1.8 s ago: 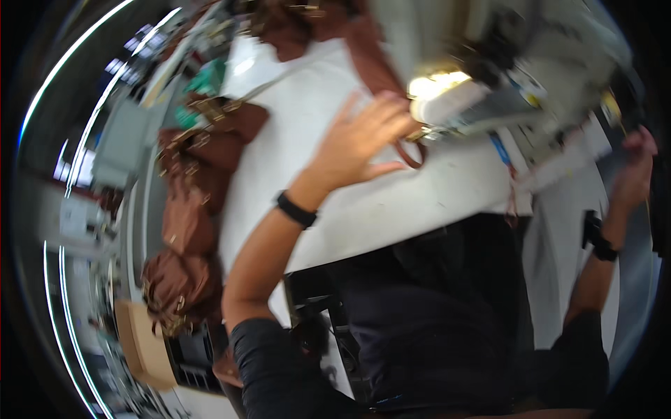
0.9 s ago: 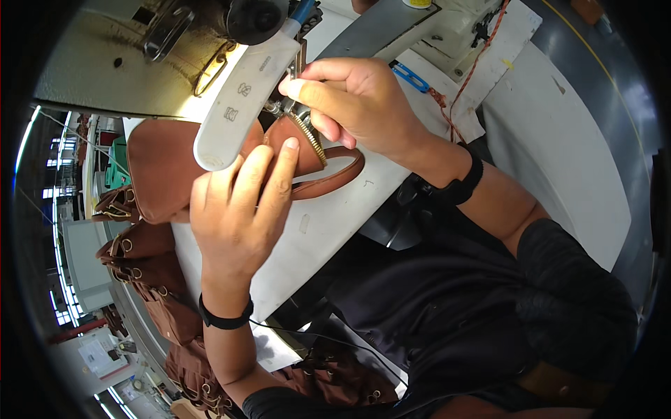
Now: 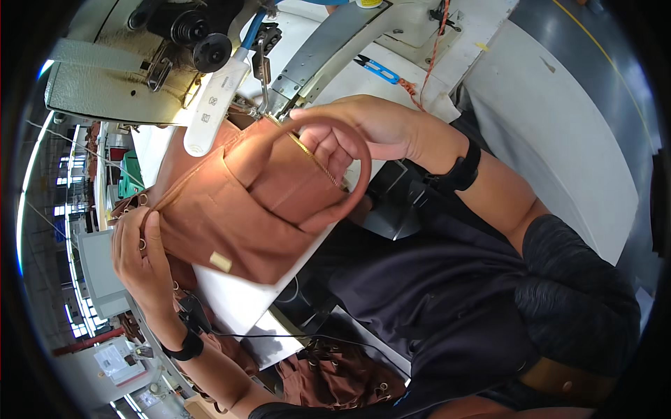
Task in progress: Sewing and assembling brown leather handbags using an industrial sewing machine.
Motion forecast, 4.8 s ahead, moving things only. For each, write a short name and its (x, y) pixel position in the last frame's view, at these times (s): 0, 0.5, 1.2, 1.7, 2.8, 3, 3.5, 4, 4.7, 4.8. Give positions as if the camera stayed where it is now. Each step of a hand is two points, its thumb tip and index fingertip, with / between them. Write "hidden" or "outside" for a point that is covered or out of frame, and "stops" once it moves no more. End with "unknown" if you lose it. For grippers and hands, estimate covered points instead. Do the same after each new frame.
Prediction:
brown leather handbag with gold zipper: (257, 204) (302, 227) (309, 219) (306, 221) (296, 200) (304, 202) (298, 213) (306, 211) (304, 198) (304, 194)
left hand: (154, 215)/(151, 209) (247, 142)/(257, 135) (253, 134)/(257, 129) (246, 125)/(253, 121) (252, 92)/(258, 80) (232, 101)/(236, 91) (360, 242)/(341, 226) (351, 227)/(349, 213) (354, 229)/(353, 216) (360, 224)/(357, 204)
right hand: (292, 115)/(301, 164) (293, 170)/(285, 174) (318, 173)/(328, 176) (314, 164)/(340, 184) (310, 127)/(322, 142) (308, 144)/(326, 158) (370, 184)/(376, 196) (367, 187)/(375, 210) (364, 204)/(383, 218) (364, 206)/(380, 218)

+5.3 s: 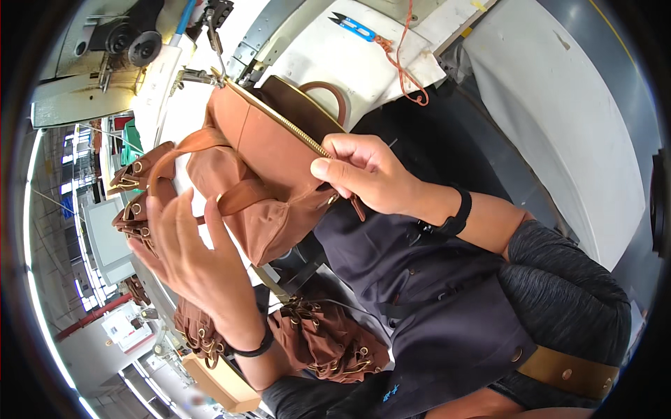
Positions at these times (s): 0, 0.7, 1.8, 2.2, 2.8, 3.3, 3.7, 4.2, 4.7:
brown leather handbag with gold zipper: (262, 168) (244, 143) (236, 145) (227, 140) (222, 136) (221, 129) (211, 129) (199, 134) (199, 135)
left hand: (216, 198)/(188, 186) (351, 182)/(266, 137) (331, 175)/(247, 121) unknown
right hand: (316, 166)/(341, 181) (322, 171)/(351, 185) (300, 156)/(325, 174) (284, 142)/(307, 161) (276, 130)/(296, 149) (256, 112)/(272, 133) (243, 93)/(251, 113) (245, 87)/(248, 102) (243, 92)/(245, 107)

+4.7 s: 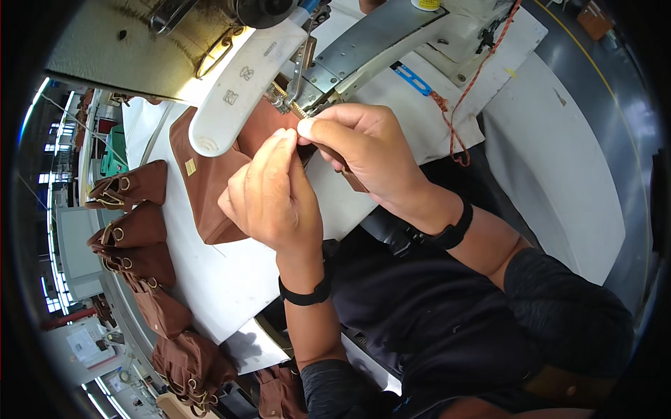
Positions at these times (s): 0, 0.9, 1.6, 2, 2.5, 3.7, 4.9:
brown leather handbag with gold zipper: (236, 168) (227, 170) (227, 166) (224, 169) (242, 166) (324, 225) (319, 228)
left hand: (295, 144)/(290, 133) (279, 133)/(279, 121) (276, 133)/(276, 119) (277, 131)/(275, 118) (247, 190)/(225, 150) (262, 117)/(281, 113) (283, 112)/(283, 108)
right hand: (307, 125)/(303, 144) (317, 104)/(334, 135) (292, 89)/(305, 114) (294, 93)/(303, 110) (354, 136)/(344, 106) (345, 97)/(340, 83) unknown

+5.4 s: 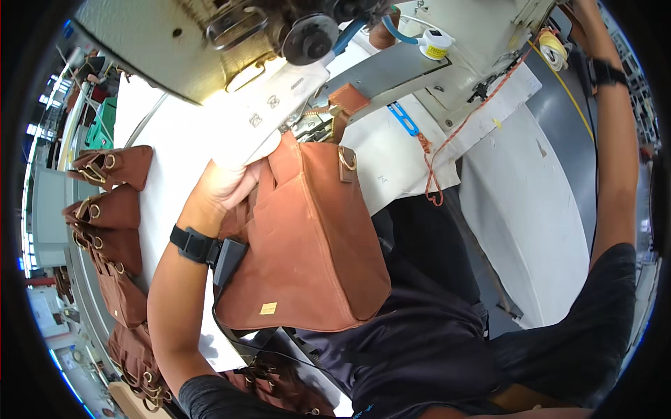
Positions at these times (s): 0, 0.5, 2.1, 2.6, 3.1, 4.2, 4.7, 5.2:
brown leather handbag with gold zipper: (304, 236) (312, 237) (317, 237) (306, 229) (303, 229) (321, 248) (332, 242) (334, 233)
left hand: (270, 128)/(277, 124) (269, 122)/(275, 128) (276, 130)/(278, 129) (280, 124)/(284, 124) (288, 133)/(301, 112) (272, 161)/(274, 153) (293, 157)/(289, 155) (302, 160)/(295, 154)

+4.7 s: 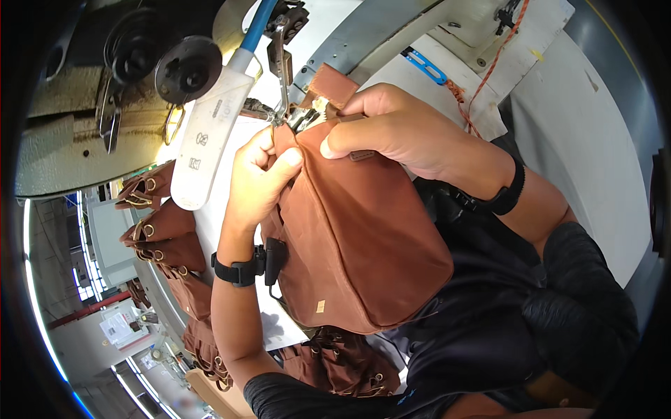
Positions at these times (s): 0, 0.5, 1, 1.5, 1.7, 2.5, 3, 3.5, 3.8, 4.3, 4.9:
brown leather handbag with gold zipper: (351, 230) (352, 221) (346, 217) (347, 213) (347, 211) (345, 207) (337, 212) (340, 208) (344, 208) (342, 200) (334, 204)
left hand: (297, 149)/(298, 144) (308, 148)/(303, 142) (299, 135)/(303, 129) (297, 122)/(290, 142) (295, 118)/(278, 143) (293, 122)/(277, 139) (288, 127)/(264, 137) (296, 123)/(271, 145) (292, 124)/(271, 141) (289, 128)/(276, 131) (287, 133)/(272, 121)
right hand: (325, 147)/(339, 158) (325, 139)/(326, 152) (314, 130)/(328, 141) (310, 101)/(324, 60) (313, 92)/(319, 49) (307, 109)/(304, 95) (298, 124)/(289, 105) (308, 108)/(311, 99) (307, 100)/(310, 98) (304, 95)/(306, 89) (306, 104)/(310, 96)

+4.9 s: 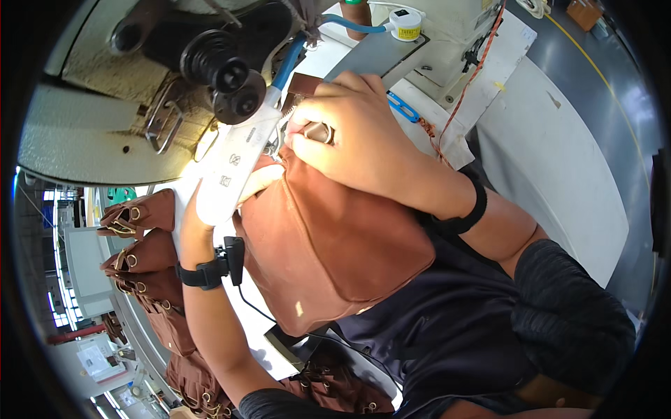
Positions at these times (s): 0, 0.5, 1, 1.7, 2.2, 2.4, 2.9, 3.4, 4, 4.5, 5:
brown leather handbag with gold zipper: (325, 230) (290, 227) (265, 208) (255, 206) (247, 199) (243, 196) (256, 205) (266, 205) (271, 210) (271, 209) (267, 203)
left hand: (280, 166)/(266, 155) (320, 278)/(280, 195) (301, 203)/(279, 168) (283, 210)/(279, 166) (273, 201)/(260, 179) (279, 203)/(262, 182) (278, 205)/(265, 177) (288, 203)/(270, 173) (322, 222)/(280, 169) (329, 222)/(290, 170) (326, 215)/(275, 167)
right hand: (302, 139)/(304, 132) (330, 171)/(326, 164) (302, 183)/(292, 176) (289, 148)/(315, 165) (302, 211)/(295, 190) (285, 216)/(280, 193) (294, 223)/(286, 214) (317, 191)/(304, 185) (315, 204)/(291, 180) (316, 198)/(288, 173) (310, 186)/(290, 171)

